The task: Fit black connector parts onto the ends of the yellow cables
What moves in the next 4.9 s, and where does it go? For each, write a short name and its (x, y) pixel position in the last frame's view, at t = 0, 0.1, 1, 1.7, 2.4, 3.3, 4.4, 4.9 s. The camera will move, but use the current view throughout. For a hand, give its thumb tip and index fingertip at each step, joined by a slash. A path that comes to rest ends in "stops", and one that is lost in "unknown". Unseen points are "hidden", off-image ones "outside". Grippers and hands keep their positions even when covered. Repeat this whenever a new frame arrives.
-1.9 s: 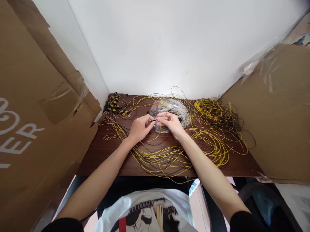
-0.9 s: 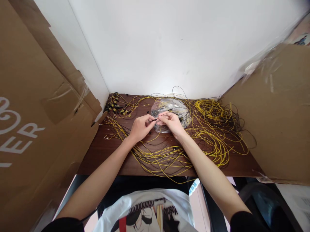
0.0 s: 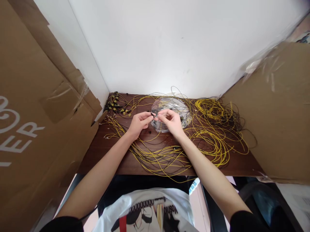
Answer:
thin black cable: (175, 87) (175, 88) (174, 92) (173, 95) (173, 95) (176, 98) hidden hidden
right hand: (158, 115)/(159, 115) (157, 117)/(156, 116) (156, 118)/(156, 117) (157, 119)/(156, 120) (157, 119)/(154, 121) (178, 117)/(172, 118) (177, 127)/(170, 126) (171, 121)/(166, 120)

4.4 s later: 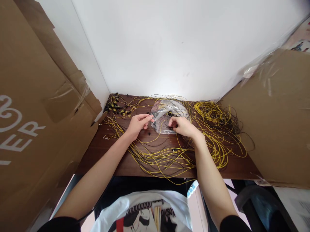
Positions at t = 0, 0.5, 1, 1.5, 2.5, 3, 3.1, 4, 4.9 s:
small yellow connector insert: hidden (166, 118) (160, 119) (156, 119) stops
left hand: (153, 117)/(154, 117) (153, 117)/(154, 117) (154, 118)/(155, 117) (155, 121)/(155, 117) (157, 124)/(155, 122) (158, 123)/(155, 123) (158, 124)/(155, 123) (158, 122)/(157, 117) (156, 118)/(155, 118)
right hand: (176, 129)/(169, 127) (171, 123)/(165, 122) (160, 121)/(159, 120) (157, 121)/(155, 118) (157, 122)/(156, 121) (157, 122)/(155, 122) (156, 122)/(156, 122) (157, 121)/(156, 119) (176, 117)/(170, 116)

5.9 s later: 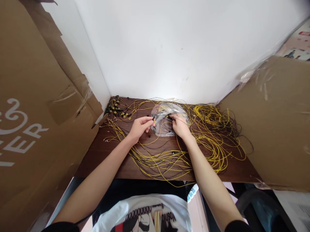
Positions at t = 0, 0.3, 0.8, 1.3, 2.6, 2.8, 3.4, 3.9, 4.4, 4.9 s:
thin black cable: (182, 116) (182, 118) (182, 122) stops
right hand: (174, 121)/(169, 117) (173, 120)/(168, 119) (168, 121)/(165, 119) (165, 123)/(162, 122) (159, 122)/(158, 121) stops

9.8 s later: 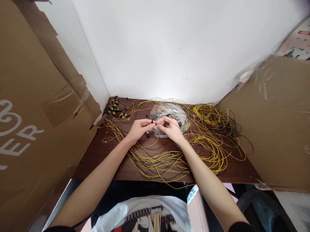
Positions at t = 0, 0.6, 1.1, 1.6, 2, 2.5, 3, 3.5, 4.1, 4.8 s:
black connector housing: (153, 122) (154, 123) (154, 124) (154, 124) (154, 124) (154, 124) (155, 124) (153, 124) (146, 119) (130, 96)
thin black cable: (181, 127) (180, 128) (180, 129) (180, 131) (180, 131) (180, 132) (180, 132) (179, 131) (175, 122) (169, 106)
small yellow connector insert: (155, 124) (156, 124) hidden hidden hidden (154, 125) (155, 126) (154, 125) (148, 121) (133, 99)
left hand: (156, 125)/(157, 123) (157, 128)/(155, 124) (157, 128)/(157, 121) (158, 129)/(157, 121) (158, 128)/(157, 120) (158, 130)/(158, 121) (158, 130)/(158, 121) (157, 129)/(157, 121) (151, 122)/(154, 122) (132, 98)/(138, 99)
right hand: (156, 125)/(156, 124) (156, 124)/(156, 123) (156, 124)/(155, 123) (156, 124)/(154, 124) (156, 124)/(154, 123) (157, 125)/(155, 123) (157, 124)/(154, 123) (156, 124)/(152, 124) (157, 124)/(148, 118) (152, 108)/(148, 121)

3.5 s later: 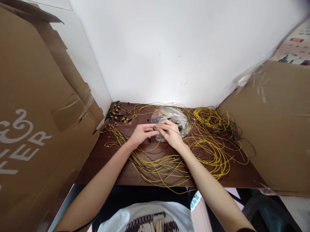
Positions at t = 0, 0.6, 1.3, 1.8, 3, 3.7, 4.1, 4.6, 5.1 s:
black connector housing: (155, 128) (148, 123) (133, 102) (85, 85) (125, 118) (127, 120) hidden hidden hidden
thin black cable: (180, 135) (175, 126) (169, 111) (192, 59) (181, 105) hidden hidden hidden hidden
small yellow connector insert: (155, 129) (150, 125) (135, 105) (88, 87) (127, 120) (129, 123) hidden hidden hidden
yellow cable: (158, 144) (158, 144) (158, 144) (158, 144) (158, 144) (158, 144) (152, 149) (155, 138) (154, 135)
left hand: (159, 133)/(159, 125) (153, 126)/(155, 126) (135, 104)/(140, 105) (85, 86)/(86, 82) (125, 115)/(123, 118) (127, 120)/(126, 118) (125, 119)/(127, 118) (123, 121)/(126, 117) (131, 123)/(134, 123)
right hand: (158, 128)/(153, 128) (158, 128)/(150, 122) (153, 113)/(149, 125) (284, 49)/(291, 69) (191, 109)/(192, 106) (166, 120)/(162, 120) (151, 151)/(150, 147) (156, 138)/(157, 139) (155, 135)/(155, 137)

